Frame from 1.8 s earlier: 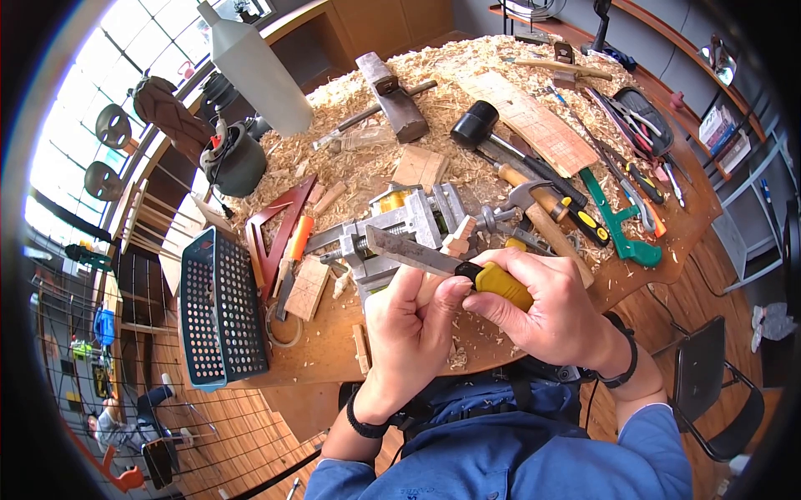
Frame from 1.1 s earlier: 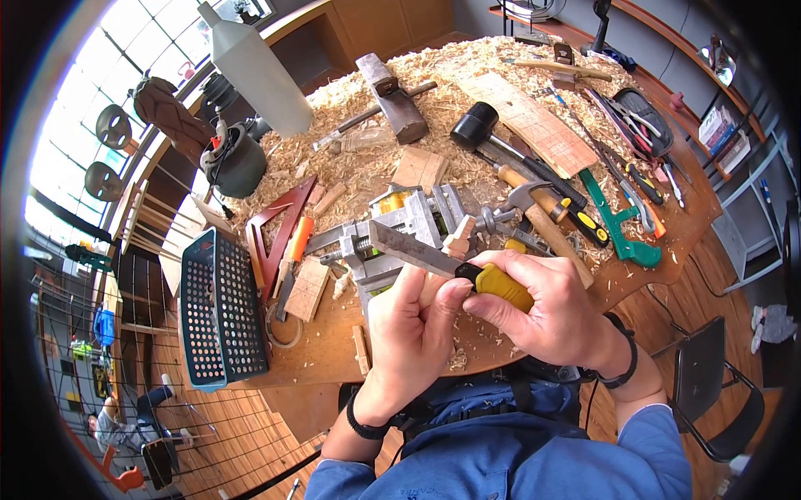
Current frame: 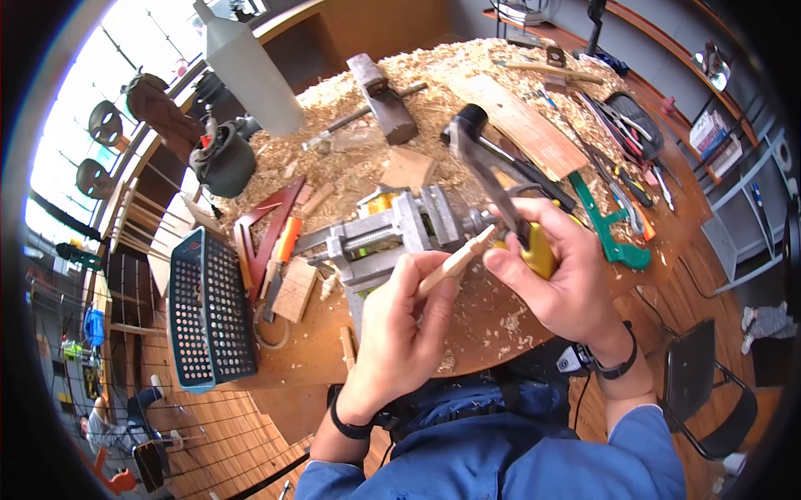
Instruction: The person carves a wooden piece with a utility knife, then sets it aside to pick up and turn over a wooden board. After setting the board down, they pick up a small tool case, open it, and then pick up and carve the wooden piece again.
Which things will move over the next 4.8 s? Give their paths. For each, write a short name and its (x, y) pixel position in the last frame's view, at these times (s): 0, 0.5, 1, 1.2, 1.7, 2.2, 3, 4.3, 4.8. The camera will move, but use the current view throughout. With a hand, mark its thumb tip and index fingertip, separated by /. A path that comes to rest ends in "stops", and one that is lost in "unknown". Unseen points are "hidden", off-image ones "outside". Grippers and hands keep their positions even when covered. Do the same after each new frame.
yellow and black utility knife: (512, 219) (505, 260) (531, 216) (517, 223) (511, 227) (545, 202) (563, 196) (556, 201) (543, 217)
slender carved wooden piece: (456, 262) (431, 253) (425, 239) (437, 242) (462, 241) (499, 252) (511, 238) (499, 249) (495, 257)
left hand: (450, 285)/(446, 263) (451, 289)/(451, 268) (419, 273)/(451, 247) (423, 280)/(453, 241) (455, 287)/(451, 245) (477, 309)/(469, 254) (426, 287)/(431, 303) (427, 276)/(406, 218) (474, 308)/(488, 275)
right hand: (491, 249)/(503, 237) (476, 306)/(507, 312) (508, 244)/(501, 245) (504, 253)/(487, 226) (499, 256)/(484, 228) (515, 224)/(511, 238) (536, 208)/(526, 224) (525, 223)/(512, 232) (515, 240)/(494, 241)

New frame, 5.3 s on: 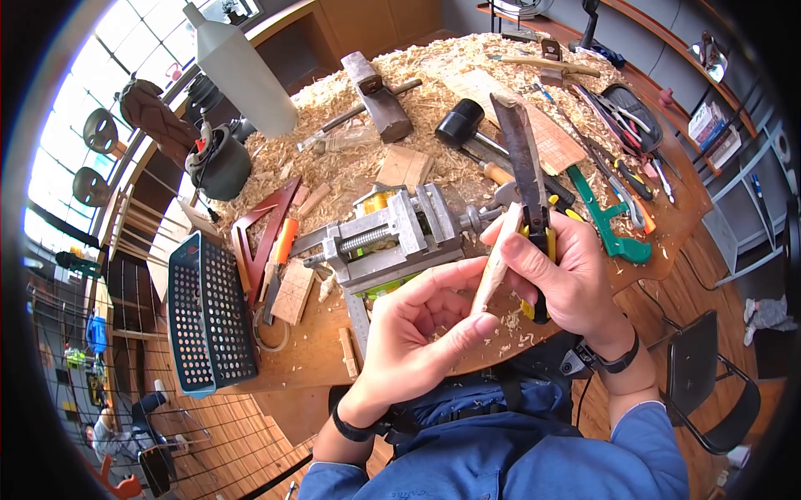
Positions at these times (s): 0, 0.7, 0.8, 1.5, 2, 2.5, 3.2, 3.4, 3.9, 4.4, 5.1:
yellow and black utility knife: (534, 212) (460, 269) (462, 270) (456, 284) (459, 279) (497, 206) (506, 213) (498, 219) (534, 210) (535, 210) (482, 255)
slender carved wooden piece: (496, 265) (463, 243) (464, 245) (462, 249) (461, 249) (464, 265) (444, 247) (450, 251) (472, 259) (471, 263) (439, 238)
left hand: (488, 315)/(485, 259) (453, 292)/(448, 267) (450, 293)/(445, 271) (443, 295)/(436, 287) (450, 295)/(435, 286) (448, 303)/(435, 287) (435, 283)/(422, 261) (438, 287)/(426, 266) (452, 291)/(449, 267) (459, 296)/(442, 265) (447, 285)/(445, 254)
right hand: (507, 239)/(493, 245) (470, 300)/(476, 243) (471, 300)/(474, 247) (467, 311)/(466, 265) (467, 305)/(469, 261) (500, 235)/(503, 212) (507, 229)/(485, 204) (503, 235)/(478, 228) (503, 237)/(493, 216) (507, 236)/(494, 216) (488, 276)/(487, 182)

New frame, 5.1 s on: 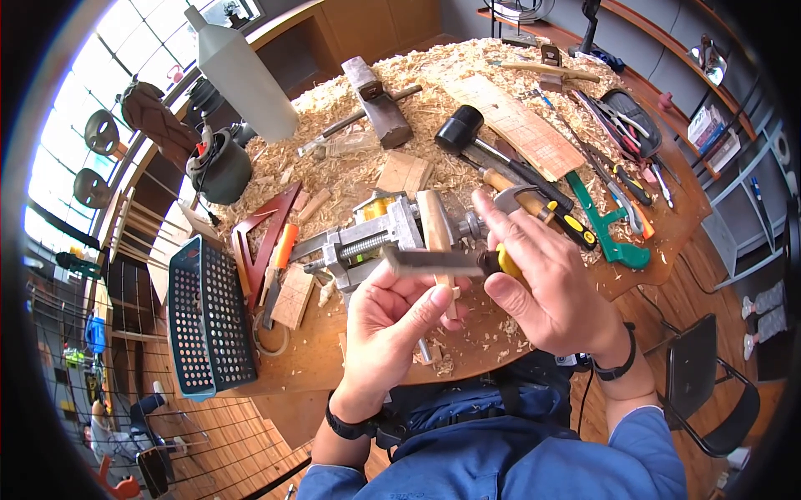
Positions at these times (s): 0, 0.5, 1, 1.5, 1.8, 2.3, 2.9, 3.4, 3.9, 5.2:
yellow and black utility knife: (479, 262) (482, 251) (528, 249) (523, 246) (485, 249) (474, 264) (476, 280) (482, 261) (464, 259) (437, 304)
slender carved wooden piece: (438, 245) (433, 270) (456, 268) (461, 262) (447, 262) (459, 268) (434, 255) (421, 251) (422, 261) (442, 274)
left hand: (445, 292)/(444, 261) (463, 316)/(386, 214) (433, 285)/(404, 268) (463, 299)/(482, 284) (445, 289)/(461, 264) (462, 298)/(464, 257) (438, 286)/(450, 257) (409, 279)/(433, 246) (416, 286)/(437, 246) (451, 316)/(444, 261)
right hand: (486, 284)/(485, 190) (487, 270)/(484, 229) (492, 270)/(494, 256) (493, 261)/(495, 229) (493, 273)/(487, 257) (477, 275)/(476, 293) (479, 292)/(468, 269) (493, 285)/(473, 207) (482, 290)/(463, 229) (456, 336)/(454, 285)

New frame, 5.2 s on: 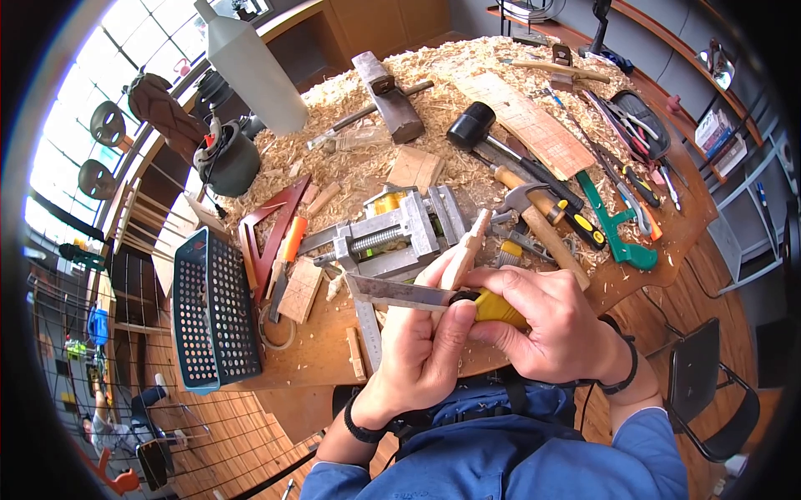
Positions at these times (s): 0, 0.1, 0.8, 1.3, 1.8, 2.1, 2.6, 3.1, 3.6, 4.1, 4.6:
yellow and black utility knife: (452, 299) (452, 297) (453, 290) (454, 285) (454, 291) (453, 290) (452, 288) (451, 287) (452, 283) stops
left hand: (466, 311)/(460, 256) (466, 312)/(462, 259) (466, 304)/(459, 255) (465, 303)/(456, 256) (468, 304)/(462, 254) (467, 303)/(461, 255) (460, 294)/(452, 250) (466, 300)/(457, 255) (467, 297)/(456, 261) stops

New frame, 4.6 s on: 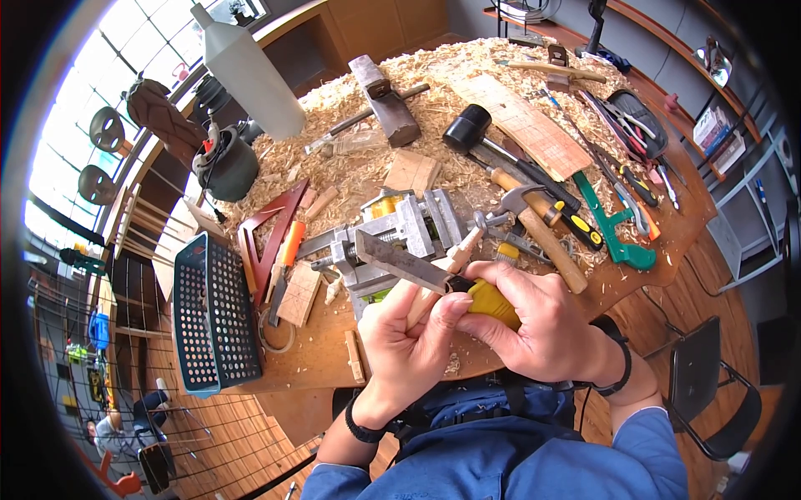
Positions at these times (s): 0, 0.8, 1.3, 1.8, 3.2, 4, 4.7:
left hand: (463, 298)/(451, 265) (464, 306)/(455, 257) (468, 312)/(453, 254) (466, 308)/(452, 253) (466, 302)/(440, 247) (464, 309)/(446, 246) (464, 308)/(452, 250)
right hand: (461, 324)/(469, 272) (461, 333)/(471, 284) (463, 334)/(472, 290) (462, 331)/(470, 285) (459, 328)/(469, 279) (461, 334)/(469, 288) (462, 334)/(470, 286)

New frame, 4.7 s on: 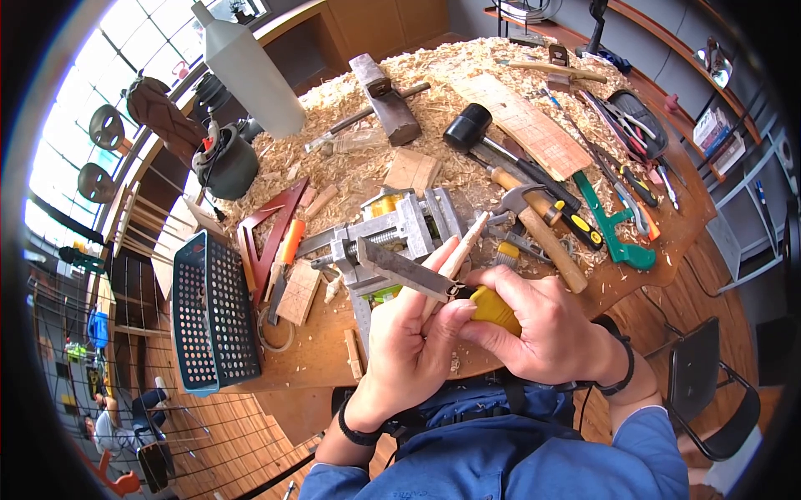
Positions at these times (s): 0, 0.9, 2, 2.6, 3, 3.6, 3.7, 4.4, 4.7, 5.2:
yellow and black utility knife: (454, 290) (454, 287) (453, 288) (454, 286) (453, 283) (462, 279) (486, 247) (498, 208) (475, 272) (459, 282)
slender carved wooden piece: (453, 265) (454, 269) (452, 269) (451, 270) (448, 268) (431, 263) (401, 265) (376, 239) (416, 241) (447, 256)
left hand: (464, 306)/(453, 249) (464, 302)/(446, 246) (468, 300)/(444, 244) (467, 301)/(445, 248) (465, 297)/(443, 244) (459, 298)/(438, 247) (426, 279)/(409, 238) (377, 273)/(366, 226) (408, 278)/(415, 233) (435, 301)/(444, 253)
right hand: (463, 333)/(471, 284) (460, 329)/(471, 282) (460, 329)/(471, 279) (459, 328)/(470, 278) (457, 326)/(467, 277) (467, 325)/(477, 272) (488, 288)/(498, 235) (530, 241)/(515, 188) (486, 306)/(483, 237) (477, 315)/(474, 229)

